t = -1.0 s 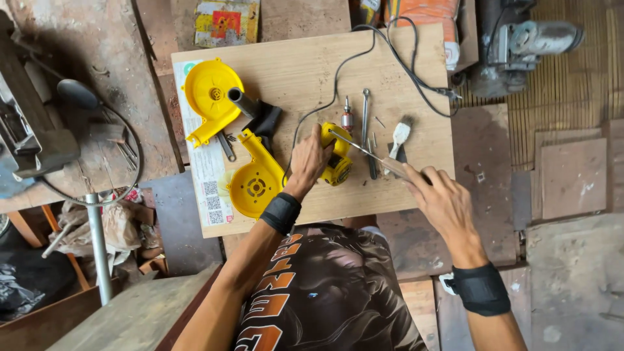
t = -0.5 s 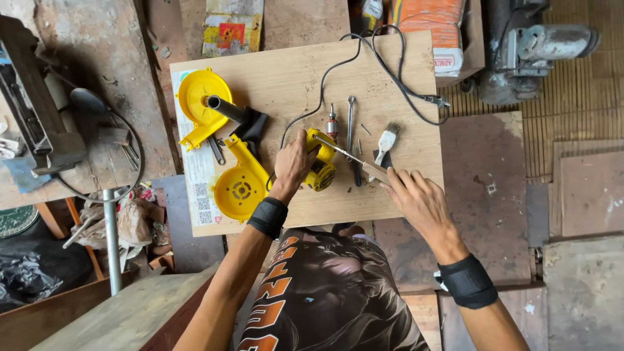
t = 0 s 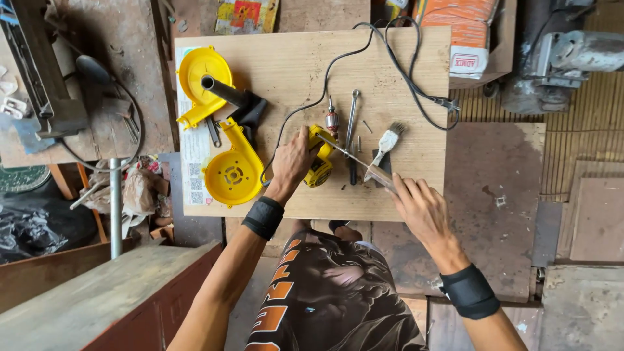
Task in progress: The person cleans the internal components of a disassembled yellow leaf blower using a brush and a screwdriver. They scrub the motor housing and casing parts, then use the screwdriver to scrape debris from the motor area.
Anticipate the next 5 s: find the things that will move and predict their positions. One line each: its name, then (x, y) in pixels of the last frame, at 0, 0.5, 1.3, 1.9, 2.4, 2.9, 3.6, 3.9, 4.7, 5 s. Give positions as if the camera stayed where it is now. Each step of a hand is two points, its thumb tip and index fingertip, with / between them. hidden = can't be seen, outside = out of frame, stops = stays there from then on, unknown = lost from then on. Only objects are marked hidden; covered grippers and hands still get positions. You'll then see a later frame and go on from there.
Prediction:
wooden-handled screwdriver: (365, 165) (364, 169) (357, 176) (357, 164) (356, 162) (354, 162) (353, 160) (356, 161) (352, 164) (349, 167)
left hand: (320, 147)/(304, 129) (319, 143)/(306, 126) (312, 147)/(302, 126) (314, 138)/(300, 122) stops
right hand: (391, 196)/(397, 175) (389, 195)/(397, 182) (386, 202)/(386, 184) (384, 189)/(384, 180) (387, 185)/(389, 177) (381, 189)/(389, 172) (381, 186)/(386, 174) (377, 188)/(385, 180) (378, 188)/(386, 176) (368, 187)/(378, 193)

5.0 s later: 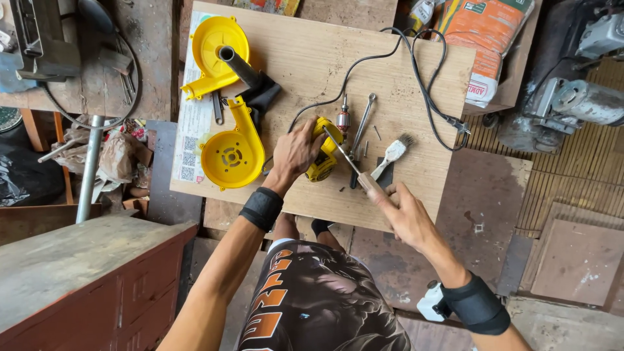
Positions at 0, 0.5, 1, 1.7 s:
right hand: (375, 195)/(383, 202) (380, 193)/(379, 198) (376, 200)/(383, 186) (378, 197)/(377, 188)

